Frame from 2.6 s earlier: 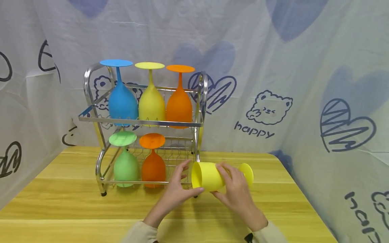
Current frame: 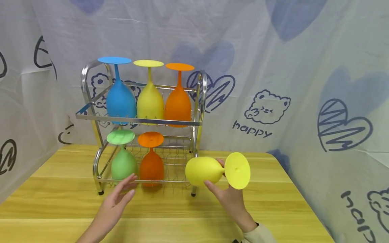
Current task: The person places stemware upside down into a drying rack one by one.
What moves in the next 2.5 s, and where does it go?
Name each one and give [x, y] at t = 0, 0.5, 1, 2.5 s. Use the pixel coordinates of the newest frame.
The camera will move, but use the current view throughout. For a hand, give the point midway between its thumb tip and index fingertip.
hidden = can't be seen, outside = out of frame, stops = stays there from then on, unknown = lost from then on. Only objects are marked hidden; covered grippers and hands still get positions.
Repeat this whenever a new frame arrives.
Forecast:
yellow plastic wine glass: [210, 171] [197, 168] [189, 165] [175, 161]
left hand: [137, 177] [94, 161] [101, 154] [100, 153]
right hand: [211, 168] [195, 166] [188, 165] [175, 154]

